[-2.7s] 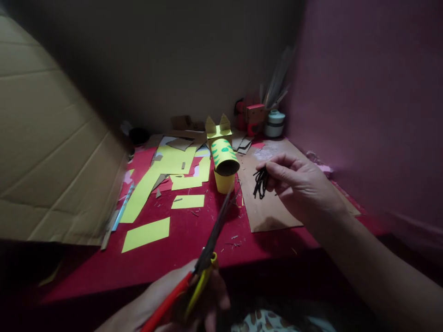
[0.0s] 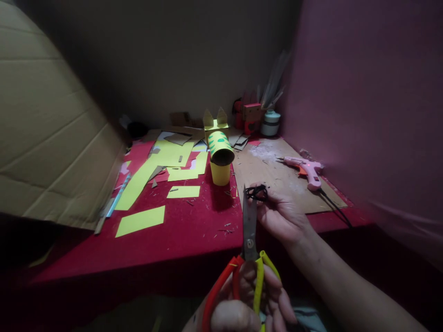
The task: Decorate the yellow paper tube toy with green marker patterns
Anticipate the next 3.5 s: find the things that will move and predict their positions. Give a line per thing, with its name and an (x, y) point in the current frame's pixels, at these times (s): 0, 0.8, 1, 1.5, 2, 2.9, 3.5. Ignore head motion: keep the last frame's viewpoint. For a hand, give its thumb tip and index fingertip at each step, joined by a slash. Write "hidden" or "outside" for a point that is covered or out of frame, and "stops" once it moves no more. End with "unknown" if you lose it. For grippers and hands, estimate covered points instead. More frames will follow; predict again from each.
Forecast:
scissors with red and yellow handles: (250, 255) (248, 251) (241, 250) (228, 256) (195, 219) (151, 170) (151, 170)
bundle of black yarn: (258, 193) (248, 193) (252, 198) (264, 199) (257, 193) (238, 187) (244, 169)
left hand: outside/(278, 287) (270, 273)/(275, 286) (262, 268)/(266, 287) (242, 310)/(255, 280) unknown
right hand: (255, 190)/(262, 182) (253, 189)/(255, 191) (257, 186)/(251, 187) (250, 191)/(260, 186) (256, 176)/(260, 180) (237, 174)/(243, 172) (248, 158)/(244, 163)

